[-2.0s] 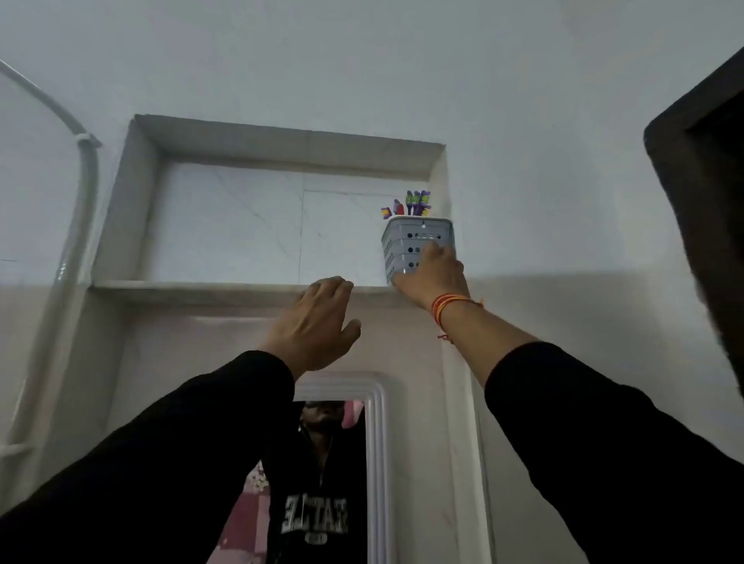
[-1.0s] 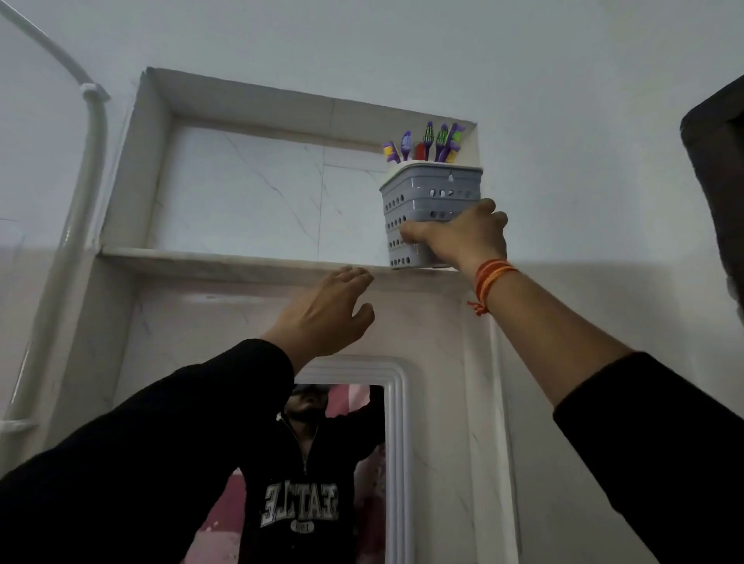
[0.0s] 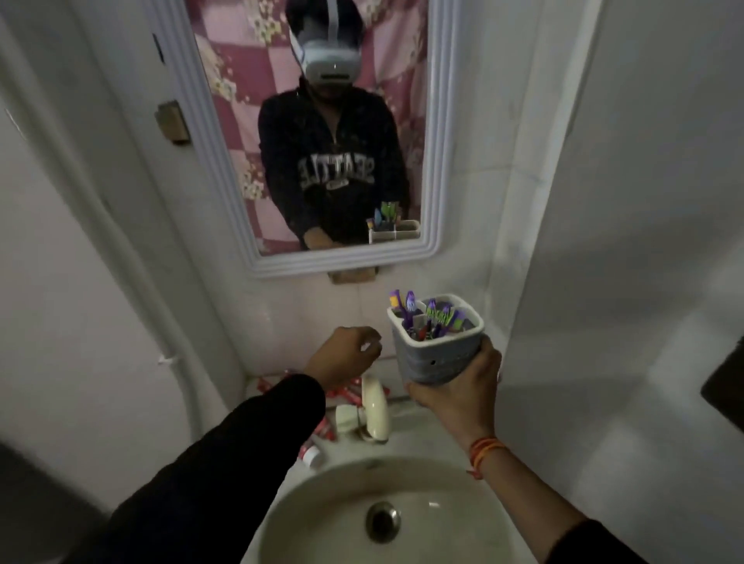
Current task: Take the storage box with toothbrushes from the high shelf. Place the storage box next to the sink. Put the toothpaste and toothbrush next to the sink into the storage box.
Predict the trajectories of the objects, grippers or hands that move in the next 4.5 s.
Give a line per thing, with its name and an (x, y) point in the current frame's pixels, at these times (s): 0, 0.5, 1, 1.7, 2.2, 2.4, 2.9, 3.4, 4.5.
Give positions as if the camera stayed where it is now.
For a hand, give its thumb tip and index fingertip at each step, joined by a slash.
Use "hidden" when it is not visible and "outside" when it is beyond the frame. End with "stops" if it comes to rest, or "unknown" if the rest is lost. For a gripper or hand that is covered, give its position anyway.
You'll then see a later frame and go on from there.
grey perforated storage box with toothbrushes: (436, 341) (430, 405) (427, 403) (427, 404) (429, 412) stops
small red toothpaste tube: (374, 387) (374, 387) (375, 384) (433, 365) (442, 398) (441, 397) (440, 397) hidden hidden
left hand: (375, 348)/(376, 344) (361, 378)/(368, 371) (370, 383)/(366, 378) (434, 355)/(434, 342) (446, 373)/(438, 372) (445, 373)/(438, 369) (447, 373)/(438, 367) (453, 378)/(448, 365) (439, 381)/(445, 377)
right hand: (406, 390)/(469, 337) (397, 454)/(453, 408) (407, 451)/(447, 404) (410, 455)/(445, 405) (409, 453)/(440, 407) (409, 453)/(444, 404) (409, 453)/(441, 404) (412, 454)/(445, 408) (416, 455)/(446, 408)

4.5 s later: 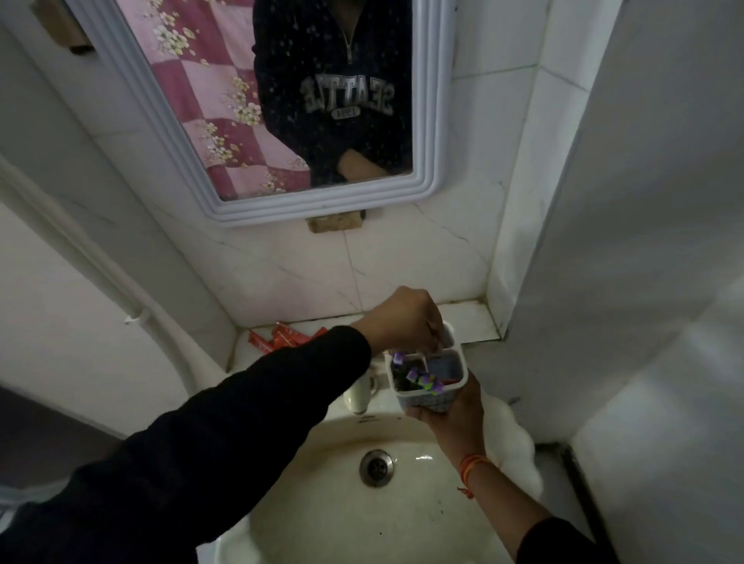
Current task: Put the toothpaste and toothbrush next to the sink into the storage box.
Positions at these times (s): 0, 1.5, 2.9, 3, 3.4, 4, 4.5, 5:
small red toothpaste tube: hidden (410, 308) (450, 381) (448, 378) (443, 376) hidden hidden hidden
small red toothpaste tube: (321, 333) hidden hidden (316, 337) (387, 295) (437, 363) (445, 372) (442, 372)
left hand: (428, 345)/(436, 340) (401, 294)/(415, 289) unknown
right hand: (403, 415)/(441, 366) (399, 411)/(432, 366) (406, 409)/(439, 385) (402, 408)/(437, 386) (397, 404)/(435, 383) (402, 406)/(438, 370) (414, 415)/(432, 378) (396, 409)/(432, 377)

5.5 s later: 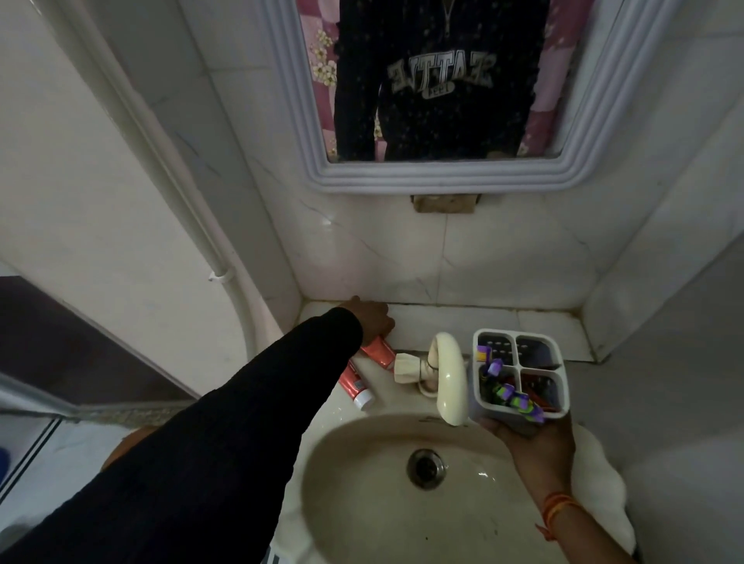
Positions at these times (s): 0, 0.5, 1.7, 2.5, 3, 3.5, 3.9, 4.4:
red toothpaste tube with red cap: (377, 349) (389, 312) (572, 363) (543, 359) stops
small red toothpaste tube: hidden (348, 330) hidden (347, 328) (468, 297) (503, 348) stops
left hand: (368, 334)/(376, 329) (378, 297)/(387, 294) (550, 331)/(547, 327) (364, 328)/(343, 324) (464, 300)/(463, 288) (505, 340)/(501, 338) (361, 343)/(377, 339) (329, 371)/(346, 353)
right hand: (480, 429)/(522, 392) (476, 424)/(516, 392) (483, 419)/(521, 388) (482, 428)/(515, 394) (496, 430)/(517, 399) (491, 419)/(516, 402) stops

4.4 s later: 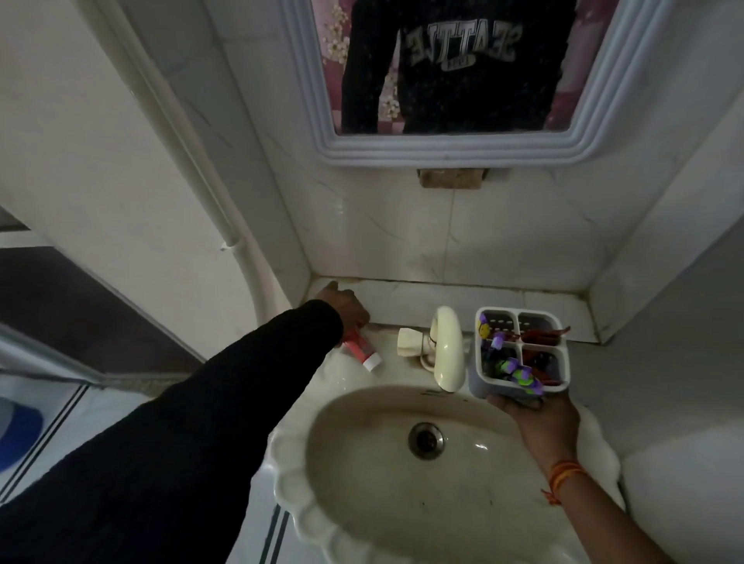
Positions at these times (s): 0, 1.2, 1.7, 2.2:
grey perforated storage box with toothbrushes: (520, 355) (511, 354) (552, 306) (561, 299)
small red toothpaste tube: (541, 366) (530, 366) (574, 308) (587, 302)
red toothpaste tube with red cap: (543, 336) (534, 335) (577, 275) (588, 270)
red toothpaste tube with white cap: (358, 347) (494, 322) (533, 266) (545, 264)
left hand: (334, 343)/(352, 326) (520, 267)/(485, 294) (552, 224)/(523, 256) (525, 261)/(515, 263)
right hand: (487, 398)/(517, 372) (485, 403)/(519, 366) (525, 349)/(559, 322) (552, 340)/(583, 313)

